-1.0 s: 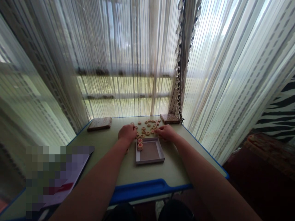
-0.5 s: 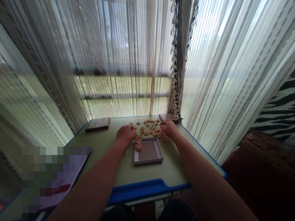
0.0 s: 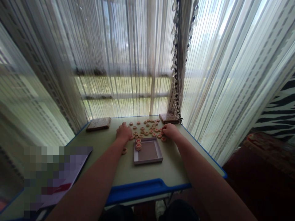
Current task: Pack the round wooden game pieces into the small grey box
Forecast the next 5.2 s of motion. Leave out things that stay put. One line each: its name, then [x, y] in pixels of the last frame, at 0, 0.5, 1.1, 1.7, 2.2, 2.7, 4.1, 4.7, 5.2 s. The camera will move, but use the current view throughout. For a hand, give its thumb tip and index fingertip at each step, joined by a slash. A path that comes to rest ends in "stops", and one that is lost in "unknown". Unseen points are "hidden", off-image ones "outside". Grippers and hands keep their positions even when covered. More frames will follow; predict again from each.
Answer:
round wooden game piece: [164, 139] [164, 139] [163, 137] [151, 142] [148, 144] [146, 149] [143, 149] stops
left hand: [128, 126]/[126, 124] [130, 133]/[131, 130] [130, 126]/[131, 128] [135, 139]/[136, 141] [136, 139]/[137, 141] [136, 139]/[137, 141] [138, 134]/[138, 135] [138, 134]/[138, 135] [135, 132]/[135, 132]
right hand: [163, 131]/[162, 131] [162, 135]/[163, 134] [160, 135]/[163, 137] [150, 143]/[153, 141] [149, 145]/[152, 143] [147, 152]/[147, 149] [145, 151]/[146, 149] [144, 148]/[145, 147] unknown

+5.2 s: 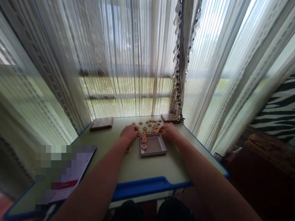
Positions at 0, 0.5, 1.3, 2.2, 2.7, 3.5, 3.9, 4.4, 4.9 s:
left hand: [138, 131]/[138, 131] [138, 131]/[138, 131] [137, 130]/[137, 131] [136, 130]/[137, 131] [137, 131]/[137, 131] [128, 127]/[131, 125] [131, 128]/[135, 127] stops

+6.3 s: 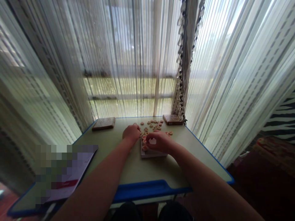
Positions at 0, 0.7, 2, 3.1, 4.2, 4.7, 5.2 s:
round wooden game piece: hidden hidden [167, 134] [165, 132] [156, 139] [154, 143] [152, 147]
right hand: [148, 145]/[147, 143] [146, 149]/[145, 149] [169, 131]/[166, 127] [165, 131]/[164, 130] [156, 140]/[155, 137] [155, 143]/[155, 142] [155, 145]/[154, 145]

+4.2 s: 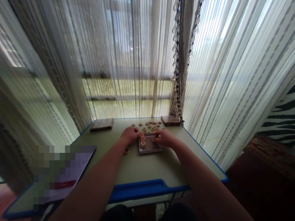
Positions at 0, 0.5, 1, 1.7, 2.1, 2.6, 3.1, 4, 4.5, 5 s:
round wooden game piece: [154, 139] [152, 143] [150, 147] [145, 149] stops
right hand: [154, 140]/[153, 137] [153, 142]/[153, 142] [153, 145]/[152, 145] [148, 148]/[147, 146] [148, 149]/[146, 148] [146, 149]/[145, 147] [146, 149]/[146, 147] [144, 147]/[145, 146] [147, 143]/[146, 144] [147, 142]/[144, 142]

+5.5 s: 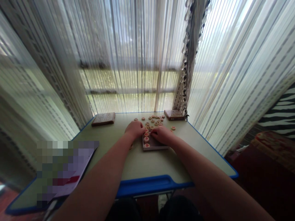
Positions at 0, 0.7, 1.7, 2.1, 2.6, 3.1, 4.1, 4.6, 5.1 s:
round wooden game piece: hidden hidden hidden hidden hidden hidden [162, 125] [158, 121] [154, 138]
left hand: [144, 128]/[142, 130] [144, 128]/[142, 129] [144, 128]/[142, 129] [143, 125]/[141, 128] [143, 125]/[140, 128] [138, 128]/[137, 119] [138, 128]/[140, 125] [136, 126]/[139, 124] [141, 129]/[138, 133]
right hand: [152, 135]/[150, 135] [152, 134]/[147, 133] [154, 130]/[151, 129] [172, 126]/[171, 124] [169, 127]/[167, 125] [165, 127]/[163, 124] [161, 126]/[160, 127] [159, 125]/[158, 122] [155, 139]/[154, 138]

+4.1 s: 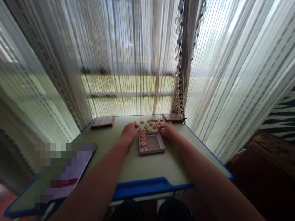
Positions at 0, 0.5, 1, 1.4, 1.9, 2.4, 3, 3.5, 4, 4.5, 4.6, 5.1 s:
round wooden game piece: [159, 128] [156, 124] [152, 141] [150, 141] [146, 147] stops
round wooden game piece: hidden hidden hidden hidden hidden hidden hidden hidden hidden [152, 121] [152, 120] [154, 115]
left hand: [136, 131]/[138, 128] [134, 129]/[137, 127] [139, 132]/[136, 136] [139, 132]/[137, 135] [140, 132]/[137, 134] [141, 132]/[137, 133] [141, 127]/[137, 129] [139, 126]/[138, 126] [144, 126]/[142, 127] [139, 123]/[139, 128] stops
right hand: [159, 129]/[158, 130] [156, 128]/[156, 125] [152, 142]/[152, 141] [153, 143]/[151, 142] [147, 150]/[146, 148] [145, 151]/[145, 149] [145, 147]/[144, 146] [155, 130]/[154, 127] [158, 125]/[156, 124] [151, 121]/[150, 121] [151, 121]/[151, 121] [153, 118]/[153, 114]

